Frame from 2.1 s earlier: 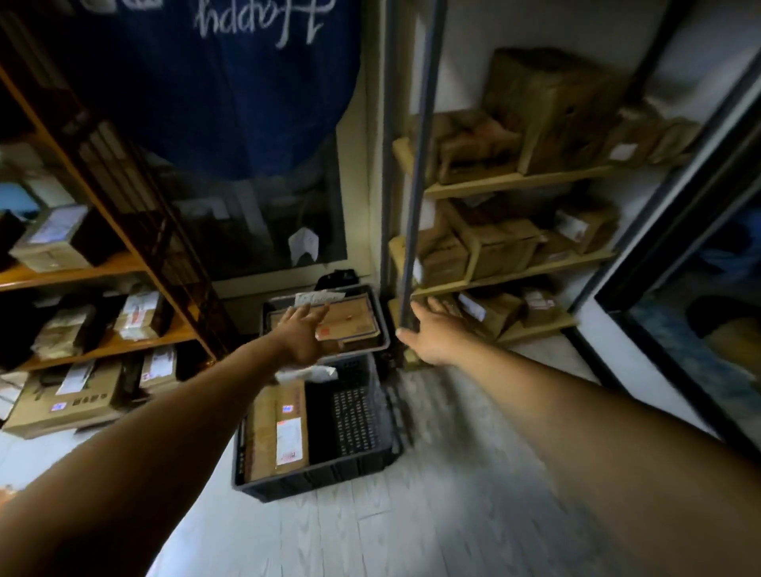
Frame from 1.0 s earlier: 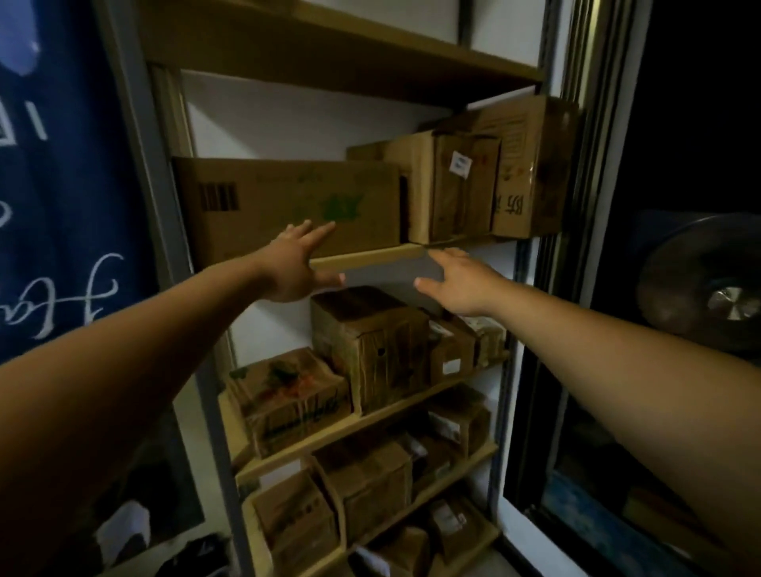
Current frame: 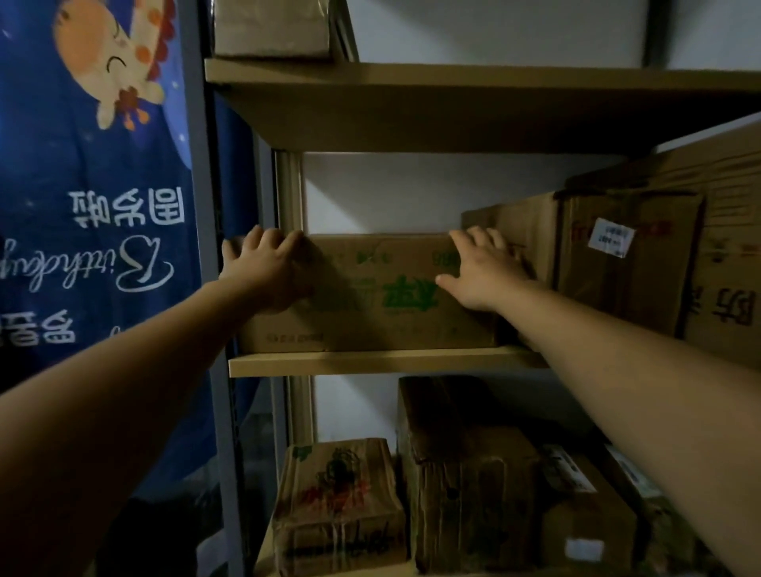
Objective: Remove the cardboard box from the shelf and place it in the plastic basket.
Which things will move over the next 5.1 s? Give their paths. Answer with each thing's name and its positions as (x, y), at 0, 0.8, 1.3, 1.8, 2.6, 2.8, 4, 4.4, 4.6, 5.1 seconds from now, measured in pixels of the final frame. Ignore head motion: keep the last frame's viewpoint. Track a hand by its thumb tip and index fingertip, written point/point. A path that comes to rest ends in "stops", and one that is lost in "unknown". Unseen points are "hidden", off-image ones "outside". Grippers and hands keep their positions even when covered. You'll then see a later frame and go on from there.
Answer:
wide cardboard box with green print: (363, 293) (356, 270) (361, 269) (365, 300) (362, 265) (362, 252) (365, 225) (365, 233) (366, 252) (367, 251)
left hand: (315, 286)/(303, 221) (297, 302)/(287, 234) (267, 277)/(251, 235) (258, 273)/(223, 222) (250, 305)/(186, 255) (243, 284)/(181, 236) (242, 252)/(190, 227) (232, 216)/(180, 194) (243, 226)/(193, 201) (271, 313)/(200, 243)
right hand: (436, 271)/(451, 225) (456, 284)/(479, 232) (460, 274)/(474, 238) (469, 270)/(497, 225) (481, 307)/(528, 260) (489, 290)/(534, 248) (500, 239)/(587, 216) (504, 208)/(583, 181) (497, 214)/(571, 180) (464, 303)/(517, 244)

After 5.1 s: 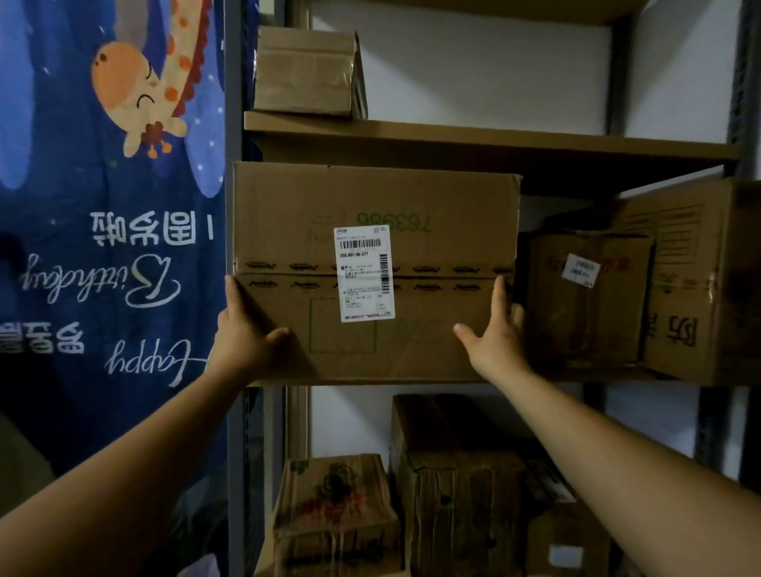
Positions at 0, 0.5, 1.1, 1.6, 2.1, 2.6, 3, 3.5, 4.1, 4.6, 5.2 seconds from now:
wide cardboard box with green print: (376, 276) (375, 276) (369, 272) (361, 271) stops
cardboard fruit box with red print: (587, 299) (587, 299) (587, 299) (587, 299) (587, 299) (587, 299) (583, 297) (583, 298) (612, 242) (596, 271) (589, 305)
left hand: (291, 328)/(233, 265) (302, 358)/(290, 294) (317, 349)/(308, 304) (353, 334)/(340, 290) (463, 336)/(443, 289) (540, 331)/(503, 290) (547, 328)/(518, 307) (549, 336)/(518, 314) (573, 267)/(537, 249) (559, 296)/(525, 278) (557, 272)/(506, 232)
right hand: (458, 323)/(504, 274) (445, 348)/(464, 298) (417, 344)/(433, 307) (432, 330)/(452, 294) (575, 326)/(600, 288) (613, 328)/(637, 294) (596, 323)/(632, 289) (608, 333)/(631, 287) (650, 274)/(671, 233) (627, 311)/(678, 262) (618, 283)/(669, 229)

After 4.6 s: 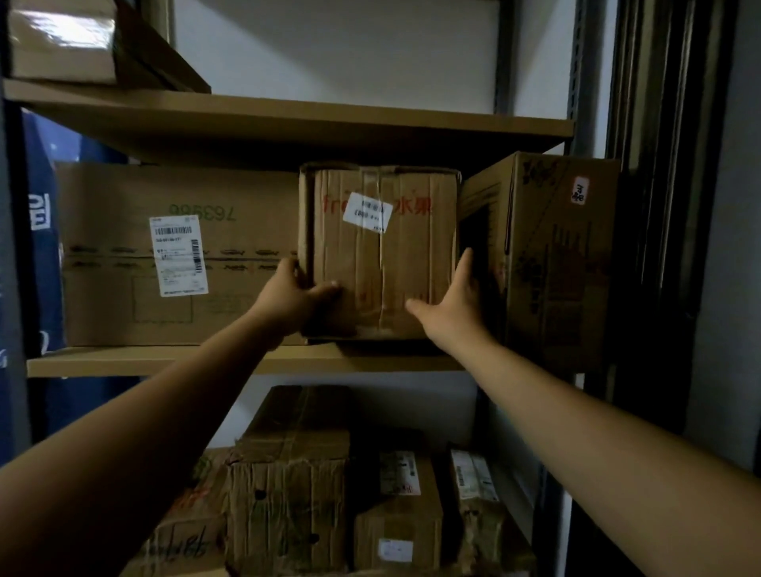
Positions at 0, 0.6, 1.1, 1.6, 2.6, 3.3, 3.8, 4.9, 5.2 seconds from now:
cardboard fruit box with red print: (379, 252) (381, 290) (380, 291) (384, 281) (391, 257) (342, 298) (377, 296) (305, 332) (301, 325)
left hand: (335, 279)/(316, 260) (336, 254)/(296, 211) (333, 253)/(310, 205) (330, 261)/(311, 228) (317, 312)/(311, 270) (209, 484)/(226, 410) (191, 497)/(212, 444) (107, 497)/(94, 423) outside/(17, 371)
right hand: (411, 296)/(469, 243) (413, 266)/(465, 208) (413, 259)/(439, 216) (417, 279)/(450, 235) (452, 297)/(471, 270) (384, 467)/(475, 389) (402, 499)/(504, 399) (506, 396)/(541, 398) (470, 420)/(516, 386)

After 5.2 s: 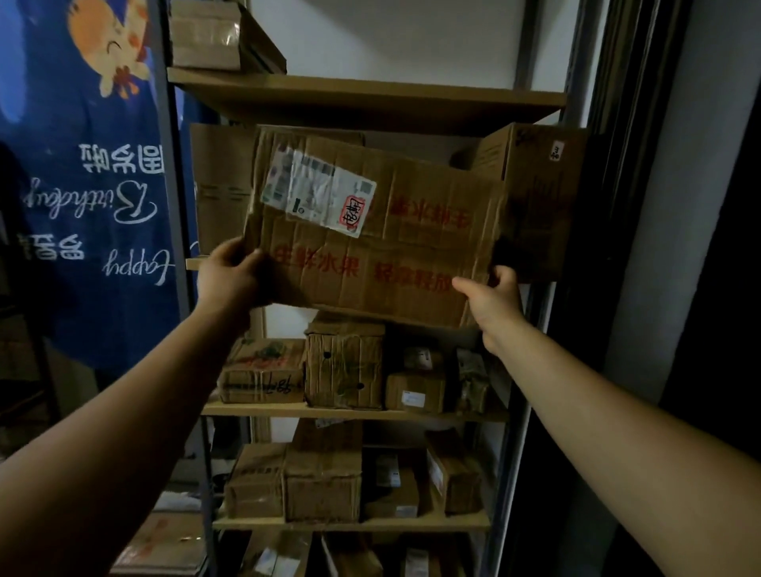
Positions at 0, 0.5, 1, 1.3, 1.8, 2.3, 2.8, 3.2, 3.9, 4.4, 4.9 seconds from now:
cardboard fruit box with red print: (375, 226) (361, 243) (362, 246) (376, 257) (261, 301) outside outside outside outside outside outside
left hand: (258, 249)/(257, 237) (253, 213)/(225, 178) (309, 283)/(284, 238) (314, 307)/(293, 249) (192, 363)/(171, 342) outside outside outside outside outside outside
right hand: (457, 276)/(486, 267) (452, 289)/(482, 273) (408, 349)/(439, 305) (414, 377)/(453, 315) (309, 428)/(353, 354) outside/(96, 471) outside/(41, 495) outside/(40, 518) outside outside outside

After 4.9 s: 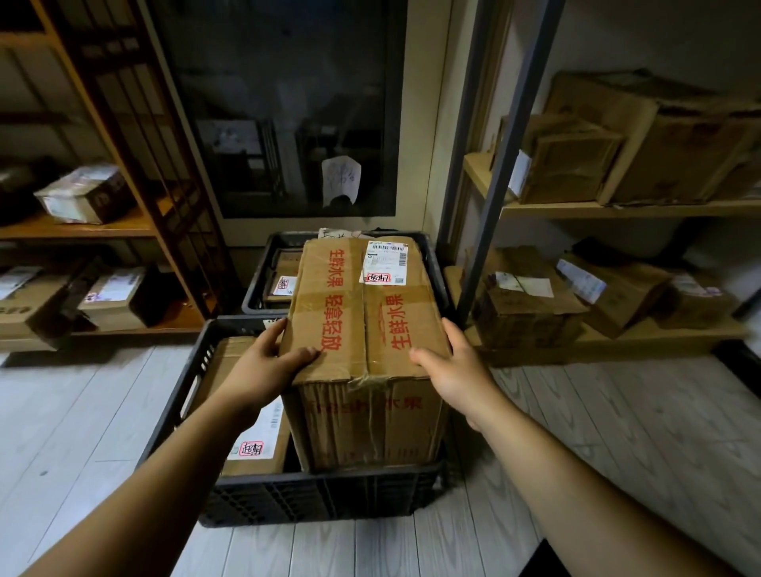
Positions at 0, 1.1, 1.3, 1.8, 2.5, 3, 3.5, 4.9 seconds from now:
cardboard fruit box with red print: (366, 351) (365, 210) (351, 245) (321, 250) (312, 218) (337, 222) (332, 233) (344, 242)
left hand: (317, 348)/(289, 315) (251, 235)/(246, 214) (220, 246)/(223, 225) (206, 243)/(177, 225) (220, 209)/(188, 163) (278, 212)/(263, 191) (285, 222)/(276, 201) unknown
right hand: (409, 345)/(429, 312) (381, 271)/(443, 234) (408, 235)/(488, 200) (416, 242)/(449, 237) (372, 200)/(400, 180) (384, 207)/(403, 193) (374, 207)/(389, 197) unknown

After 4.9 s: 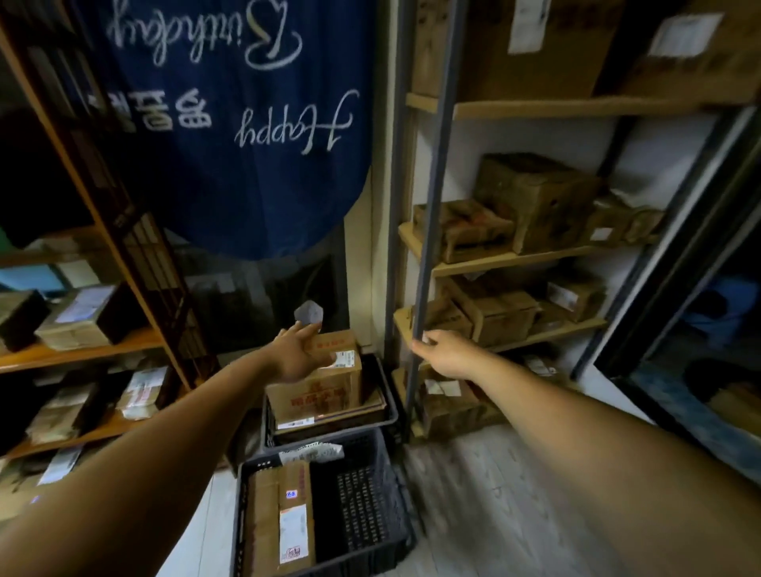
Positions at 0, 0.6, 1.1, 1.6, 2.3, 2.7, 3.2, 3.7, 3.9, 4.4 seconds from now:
tall cardboard box with black print: (690, 48) (690, 48) (690, 48) (690, 48) (690, 48) (729, 9) (748, 5) (747, 2) (749, 2) (756, 2)
left hand: (338, 354)/(320, 317) (619, 299)/(583, 244) (642, 217)/(613, 178) (691, 112)/(676, 81) outside outside outside outside outside (736, 70)/(731, 21)
right hand: (408, 338)/(421, 337) (737, 291)/(722, 284) (756, 224)/(741, 222) (750, 127)/(759, 123) outside outside outside outside outside (742, 77)/outside

